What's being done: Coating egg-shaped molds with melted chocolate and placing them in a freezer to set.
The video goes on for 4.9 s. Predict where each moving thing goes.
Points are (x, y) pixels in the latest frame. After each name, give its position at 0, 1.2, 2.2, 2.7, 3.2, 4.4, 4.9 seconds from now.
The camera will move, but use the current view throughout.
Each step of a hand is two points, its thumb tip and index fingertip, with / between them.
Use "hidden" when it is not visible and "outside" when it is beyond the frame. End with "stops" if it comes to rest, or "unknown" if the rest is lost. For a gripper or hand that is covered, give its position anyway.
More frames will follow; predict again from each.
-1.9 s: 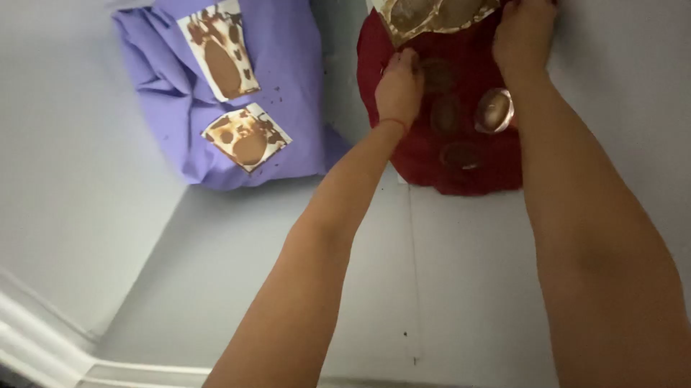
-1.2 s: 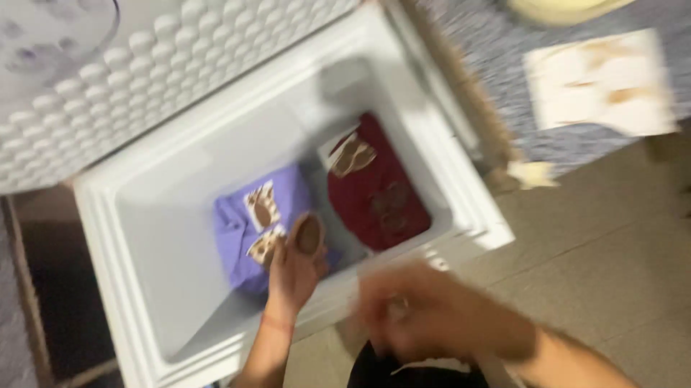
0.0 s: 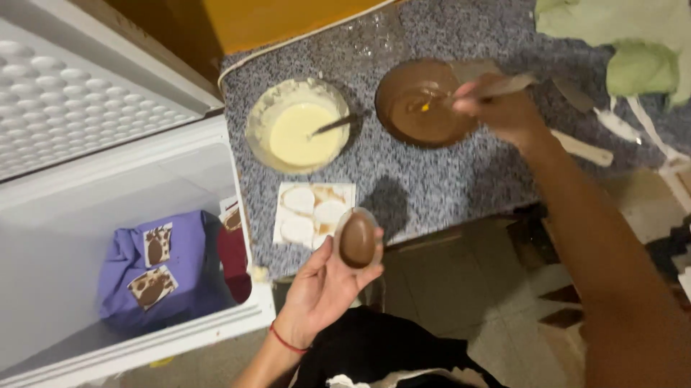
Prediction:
clear egg-shaped chocolate mold: (356, 239) (422, 91) (425, 89) (430, 89) (433, 90) (429, 85) (433, 89)
yellow brush with long clear handle: (475, 95) (535, 47) (535, 98) (535, 105) (543, 99) (564, 77) (552, 66)
left hand: (330, 239)/(359, 214) (414, 101)/(401, 81) (421, 100)/(413, 75) (424, 105)/(412, 77) (416, 99)/(422, 77) (417, 93)/(417, 66) (428, 102)/(430, 70)
right hand: (456, 104)/(457, 116) (514, 68)/(497, 69) (509, 120)/(505, 103) (509, 109)/(518, 114) (528, 110)/(552, 120) (531, 112)/(523, 88) (523, 113)/(511, 92)

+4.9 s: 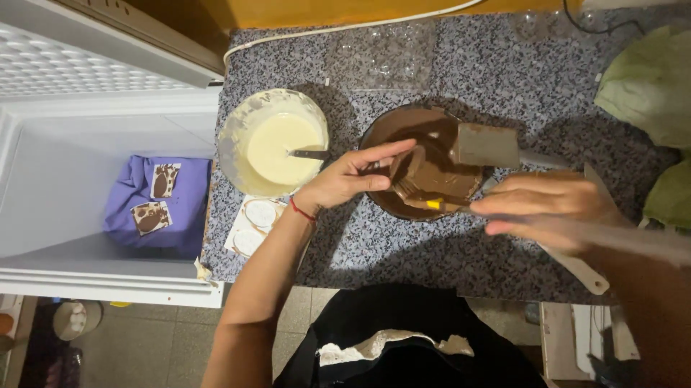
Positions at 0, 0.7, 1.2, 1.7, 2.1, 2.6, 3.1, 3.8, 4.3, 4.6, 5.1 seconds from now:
clear egg-shaped chocolate mold: (404, 169) (399, 139) (401, 143) (400, 131) (413, 144) (430, 150) (425, 156) (416, 140) (421, 144) (413, 138) (410, 110)
yellow brush with long clear handle: (518, 219) (517, 245) (504, 217) (471, 238) (465, 233) stops
wide metal scraper: (498, 148) (498, 148) (498, 148) (498, 148) (498, 145) (488, 99) (469, 113) (492, 118) (473, 84) (475, 94) (480, 108)
left hand: (390, 184)/(411, 144) (384, 158)/(402, 118) (386, 158)/(404, 119) (377, 134)/(397, 106) (386, 137)/(412, 120) (407, 144)/(428, 120) (402, 142)/(424, 124) (394, 132)/(416, 111) (398, 130)/(425, 117) (392, 128)/(414, 106) (390, 116)/(405, 86)
right hand: (488, 235)/(479, 212) (480, 253)/(471, 225) (483, 221)/(482, 196) (476, 220)/(480, 211) (529, 162)/(523, 142) (504, 130)/(520, 147) (488, 136)/(500, 149) (514, 134)/(531, 145) (495, 92)/(496, 92) (497, 110)/(504, 107) (504, 133)/(510, 144)

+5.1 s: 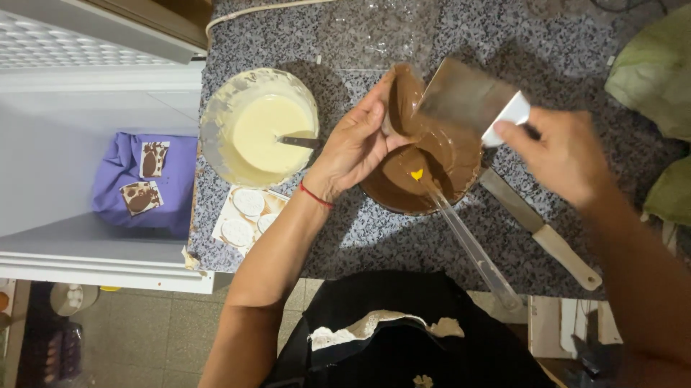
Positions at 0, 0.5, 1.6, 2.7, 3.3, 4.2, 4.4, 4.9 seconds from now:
clear egg-shaped chocolate mold: (405, 101) (406, 105) (407, 97) (267, 246) (77, 367) (231, 185) stops
wide metal scraper: (480, 106) (497, 94) (481, 118) (484, 137) stops
left hand: (382, 109)/(399, 74) (378, 109)/(395, 71) (380, 105)/(396, 69) (246, 248)/(250, 205) (61, 379)/(75, 340) (117, 315)/(138, 314) (119, 324)/(138, 323) (111, 333)/(129, 329)
right hand: (505, 128)/(510, 139) (517, 119)/(532, 137) (501, 144)/(505, 156) unknown

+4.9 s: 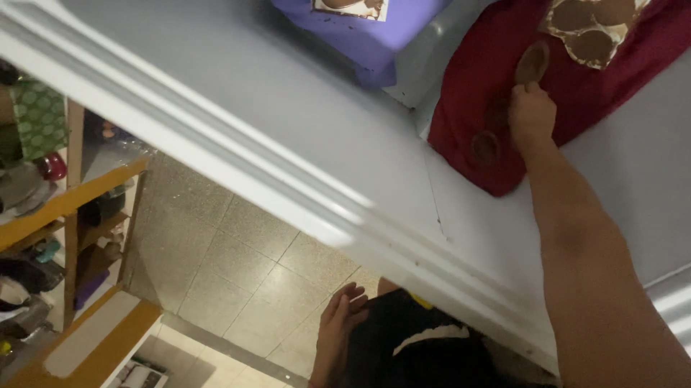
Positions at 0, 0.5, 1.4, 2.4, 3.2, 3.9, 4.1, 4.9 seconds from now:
clear egg-shaped chocolate mold: (500, 112) (502, 292) outside hidden hidden hidden hidden hidden
left hand: (344, 298)/(356, 288) outside/(397, 350) outside unknown
right hand: (523, 104)/(520, 104) (576, 264)/(568, 263) outside outside outside outside outside outside

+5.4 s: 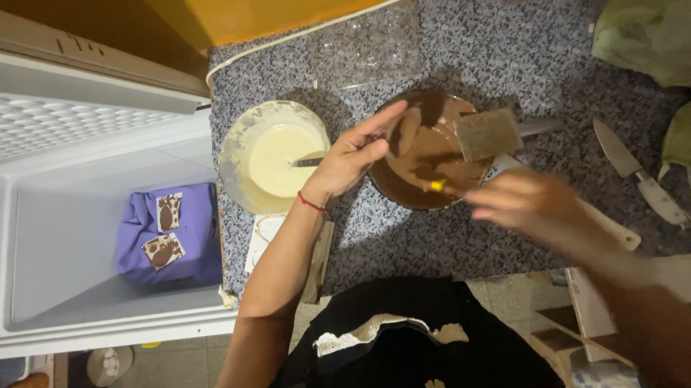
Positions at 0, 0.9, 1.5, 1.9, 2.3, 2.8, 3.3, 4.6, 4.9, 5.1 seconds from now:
clear egg-shaped chocolate mold: (404, 130) (407, 131) (419, 150) (418, 153) (420, 160) (412, 171) (359, 217) (249, 216) (271, 215) (276, 216)
yellow brush with long clear handle: (513, 212) (471, 218) stops
wide metal scraper: (498, 133) (519, 101) (445, 126) (453, 116) (439, 140) (506, 132) (487, 119) hidden hidden hidden
left hand: (389, 147)/(403, 109) (391, 128)/(404, 113) (404, 141)/(424, 133) (402, 148)/(418, 132) (407, 154)/(425, 141) (391, 166)/(413, 149) (328, 212)/(352, 191) outside (157, 379)/(175, 377) (151, 367)/(174, 363)
right hand: (491, 214)/(474, 198) (556, 132)/(562, 131) (490, 134)/(503, 141) (506, 129)/(513, 142) (502, 140)/(511, 151) (547, 145)/(548, 144) (527, 128)/(521, 121) (254, 207)/(267, 207) (288, 200)/(287, 202) (290, 206)/(290, 205)

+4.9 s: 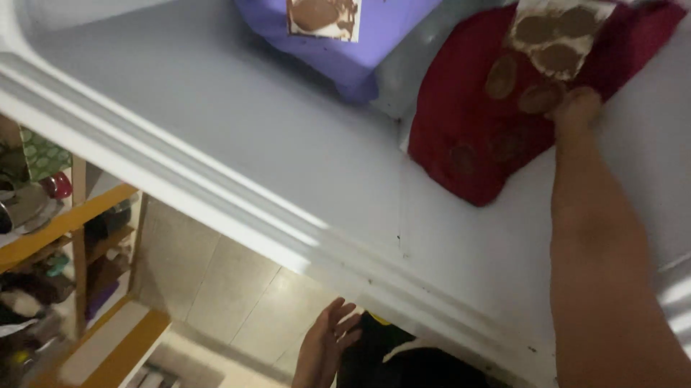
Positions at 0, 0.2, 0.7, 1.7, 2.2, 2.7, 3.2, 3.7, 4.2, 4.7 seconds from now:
clear egg-shaped chocolate mold: (507, 145) (507, 145) (498, 153) outside outside hidden hidden hidden hidden hidden
left hand: (327, 309)/(342, 306) (326, 295)/(346, 289) (303, 328)/(322, 314) outside outside unknown
right hand: (584, 91)/(574, 90) (567, 98)/(569, 98) (520, 142)/(517, 142) outside outside outside unknown

